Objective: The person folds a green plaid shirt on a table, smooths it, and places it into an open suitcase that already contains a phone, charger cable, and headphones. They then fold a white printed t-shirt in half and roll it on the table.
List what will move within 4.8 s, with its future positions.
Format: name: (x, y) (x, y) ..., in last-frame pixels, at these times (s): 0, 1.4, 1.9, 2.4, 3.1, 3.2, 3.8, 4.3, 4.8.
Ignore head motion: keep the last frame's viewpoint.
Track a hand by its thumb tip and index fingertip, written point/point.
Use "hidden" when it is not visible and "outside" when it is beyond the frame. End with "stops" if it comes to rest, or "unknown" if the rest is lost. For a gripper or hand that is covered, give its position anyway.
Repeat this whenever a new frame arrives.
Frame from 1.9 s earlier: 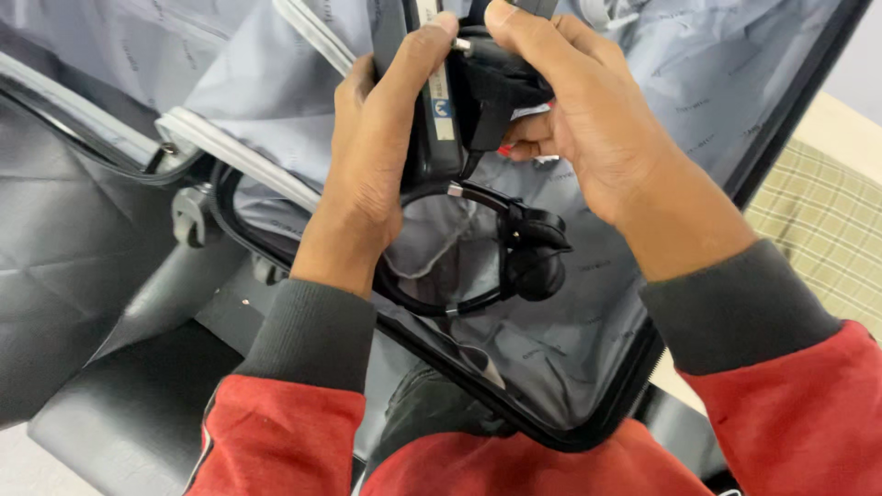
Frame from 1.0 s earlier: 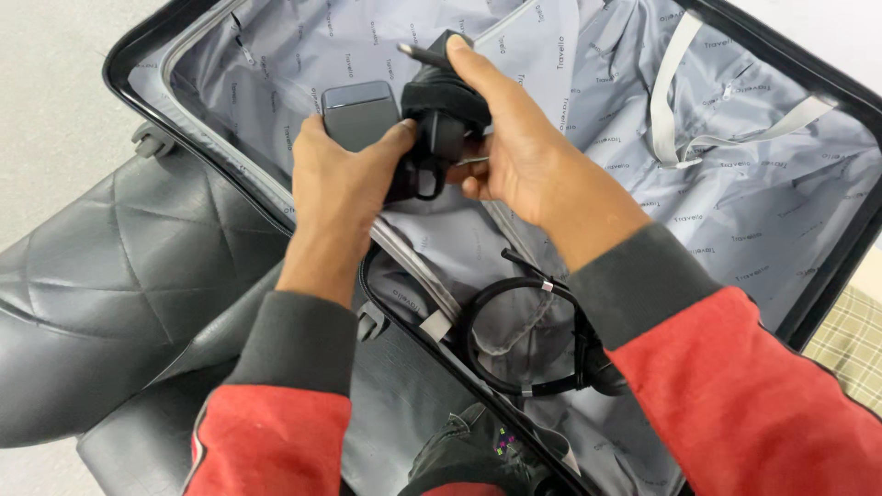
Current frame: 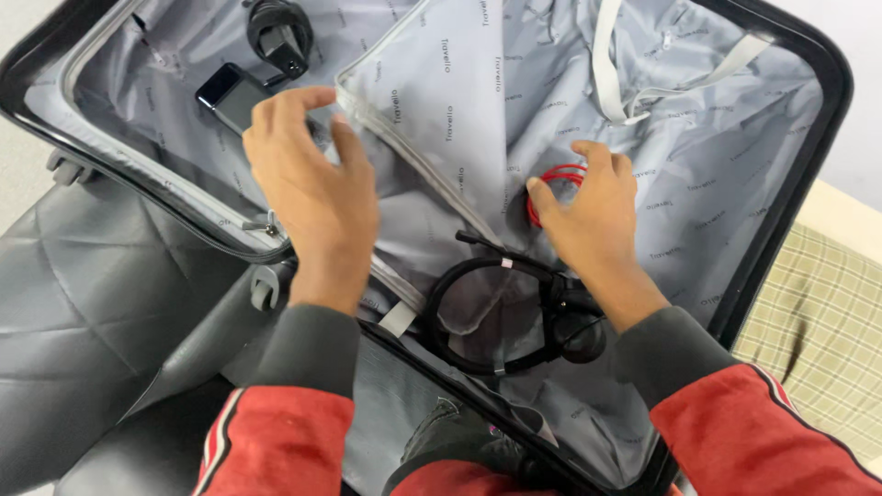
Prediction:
black headphones: (513, 314) (382, 119) (305, 108) (305, 108) hidden hidden hidden hidden hidden
coiled red cable: (554, 190) (491, 19) (313, 68) (362, 76) (362, 76) (362, 76) hidden hidden hidden
green plaid shirt: (816, 331) (816, 331) (816, 331) (816, 331) (816, 331) (816, 331) outside outside outside
left hand: (342, 131)/(330, 112) (319, 135)/(321, 114) (286, 115)/(235, 109) (565, 170)/(570, 140) outside outside outside (833, 299)/(786, 232) (846, 320)/(824, 253)
right hand: (528, 188)/(574, 146) (507, 18)/(497, 63) (347, 98)/(356, 63) (597, 175)/(601, 161) outside outside (843, 350)/outside outside (873, 334)/outside

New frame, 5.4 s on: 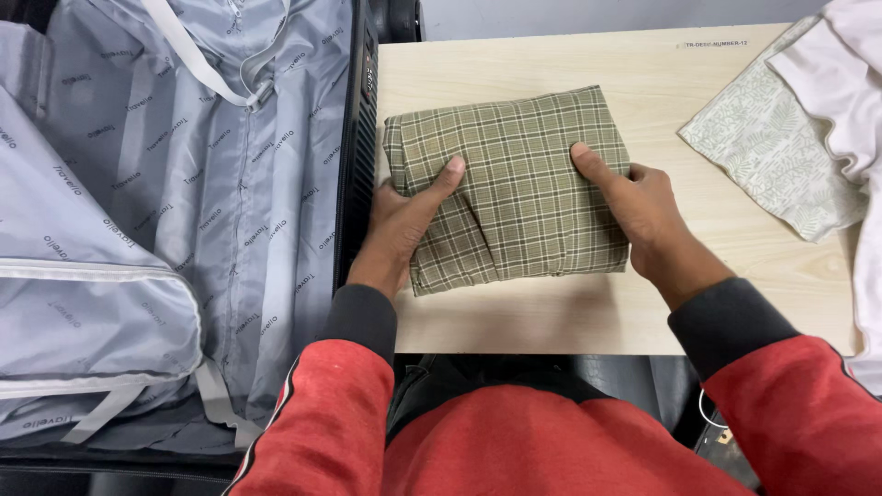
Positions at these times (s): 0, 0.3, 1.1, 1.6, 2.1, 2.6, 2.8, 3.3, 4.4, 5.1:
green plaid shirt: (507, 190) (509, 189) (524, 183) stops
left hand: (459, 169)/(429, 167) (452, 177)/(427, 185) (450, 238)/(433, 250) (431, 235)/(430, 248) (430, 241)/(422, 255) (423, 263)/(420, 270) (426, 266)/(420, 272) (416, 273)/(415, 269) (414, 105)/(417, 139) (439, 83)/(441, 127)
right hand: (581, 152)/(596, 183) (583, 151)/(587, 168) (623, 203)/(632, 215) (622, 202)/(626, 219) (629, 204)/(625, 227) (638, 240)/(643, 221) (633, 245)/(638, 227) (655, 251)/(664, 235) (642, 108)/(606, 132) (630, 95)/(606, 149)

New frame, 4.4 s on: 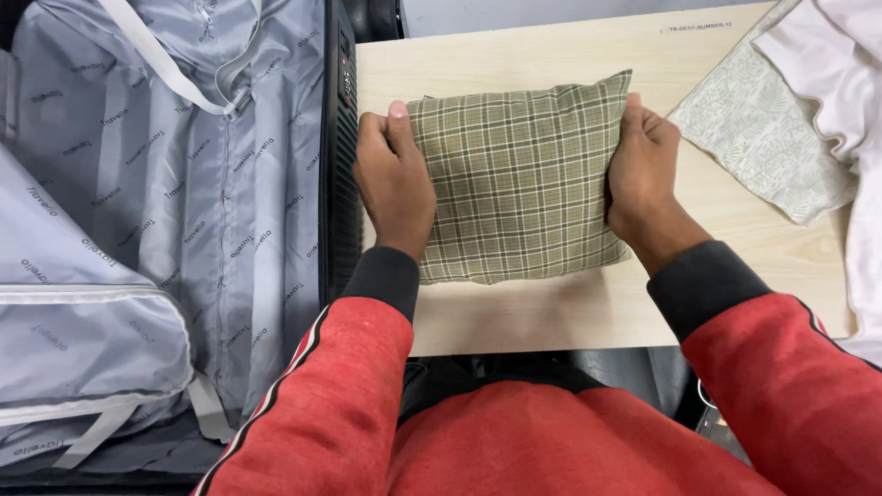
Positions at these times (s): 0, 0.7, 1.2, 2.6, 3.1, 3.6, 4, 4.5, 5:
green plaid shirt: (513, 182) (520, 182) (520, 191) (535, 202) (529, 199) (525, 208) (535, 201) (531, 203) (533, 231)
left hand: (399, 110)/(404, 144) (424, 86)/(428, 130) (486, 100)/(456, 117) (405, 172)/(405, 191) (412, 215)/(436, 260) (416, 224)/(419, 246) (532, 186)/(519, 130) (516, 191)/(459, 140) (502, 201)/(440, 196)
right hand: (634, 103)/(598, 128) (621, 90)/(598, 146) (546, 94)/(562, 109) (701, 156)/(667, 185) (660, 187)/(634, 232) (656, 185)/(648, 209) (539, 195)/(547, 133) (532, 194)/(586, 136) (575, 206)/(633, 202)

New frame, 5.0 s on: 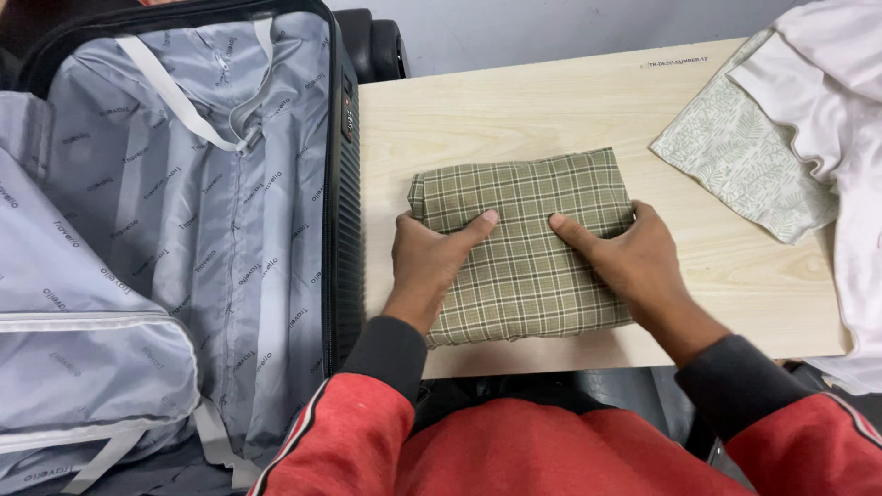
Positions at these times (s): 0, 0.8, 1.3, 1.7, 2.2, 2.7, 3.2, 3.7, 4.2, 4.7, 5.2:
green plaid shirt: (524, 248) (323, 248) (137, 319) (234, 326) (236, 316) (239, 302) (246, 306) (222, 300) stops
white printed t-shirt: (834, 131) (834, 131) (834, 131) (834, 131) (834, 131) (834, 131) (834, 131) (834, 131) (834, 131) (834, 131) outside
gray suitcase divider flap: (80, 324) (80, 324) (80, 324) (80, 324) (80, 324) (80, 324) outside (33, 341) stops
left hand: (491, 218)/(435, 216) (101, 342)/(207, 273) outside/(65, 377) (120, 417)/(194, 390) (181, 389)/(209, 390) (137, 395)/(165, 373) outside/(24, 394) (223, 326)/(143, 297) (171, 267)/(196, 233) (628, 233)/(623, 227) (824, 176)/(805, 169)
right hand: (561, 223)/(622, 220) (546, 152)/(392, 143) (146, 227)/(153, 223) (208, 239)/(262, 242) (222, 257)/(249, 197) (146, 399)/(134, 293) (166, 425)/(153, 311) (214, 425)/(168, 351) (396, 306)/(417, 227) (741, 243)/(823, 205) (863, 259)/outside

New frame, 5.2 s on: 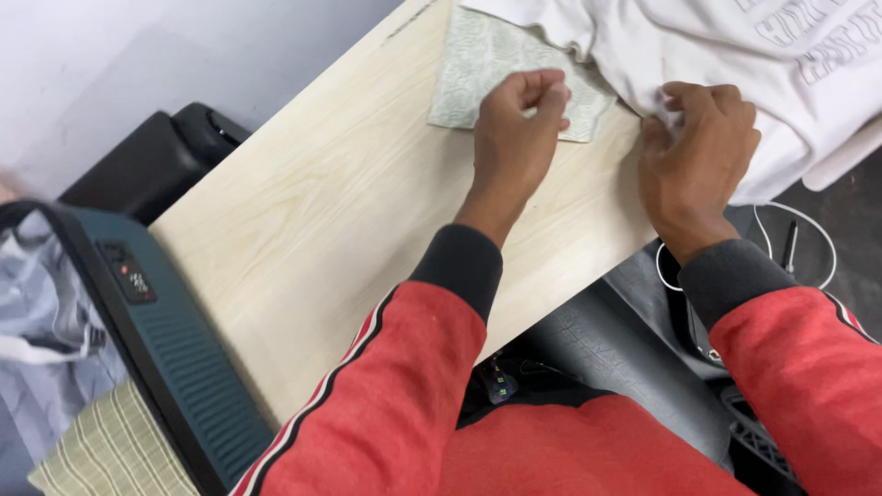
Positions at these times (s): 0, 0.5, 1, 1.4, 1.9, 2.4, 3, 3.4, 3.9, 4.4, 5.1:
white printed t-shirt: (744, 69) (810, 55) (778, 63) (589, 147) (544, 201) (616, 150) (632, 159) (502, 223) (342, 251) (348, 277) (328, 347)
left hand: (559, 86)/(554, 80) outside/(599, 31) (520, 3)/outside (376, 120)/(419, 117) (497, 151)/(524, 125) (522, 133)/(495, 105) (513, 146)/(461, 71) (414, 173)/(412, 146) (112, 294)/(233, 230) (312, 224)/(344, 202) (273, 317)/(306, 318)
right hand: (656, 130)/(668, 99) (688, 113)/(692, 109) (660, 112)/(666, 114) (469, 267)/(478, 255) (501, 193)/(507, 146) (600, 175)/(672, 118) (571, 173)/(534, 160) (478, 240)/(452, 179) (401, 142)/(434, 106) (479, 192)/(468, 196) (465, 251)/(476, 254)

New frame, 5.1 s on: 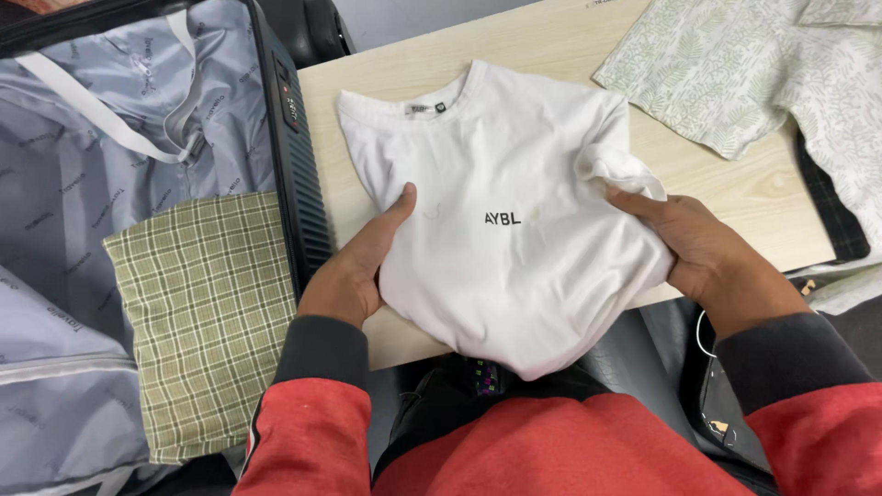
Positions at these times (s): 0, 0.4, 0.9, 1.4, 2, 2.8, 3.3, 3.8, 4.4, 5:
white printed t-shirt: (503, 220) (520, 174) (506, 195) (513, 200) (508, 199) (580, 209) (563, 226) (536, 258) (601, 308) (587, 300)
left hand: (413, 190)/(417, 211) (348, 119)/(338, 117) (424, 195)/(436, 190) (366, 171)/(356, 160) (647, 202)/(642, 176) (501, 193)/(480, 115) (488, 181)/(476, 172) (440, 270)/(420, 238) (447, 326)/(405, 280) (395, 288)/(390, 250)
right hand: (619, 189)/(609, 202) outside/(650, 29) (584, 151)/(589, 163) (628, 153)/(665, 137) (636, 172)/(592, 180) (652, 190)/(648, 130) (672, 106)/(649, 115) (644, 144)/(625, 134) (762, 191)/(768, 180) (783, 180)/(790, 185)

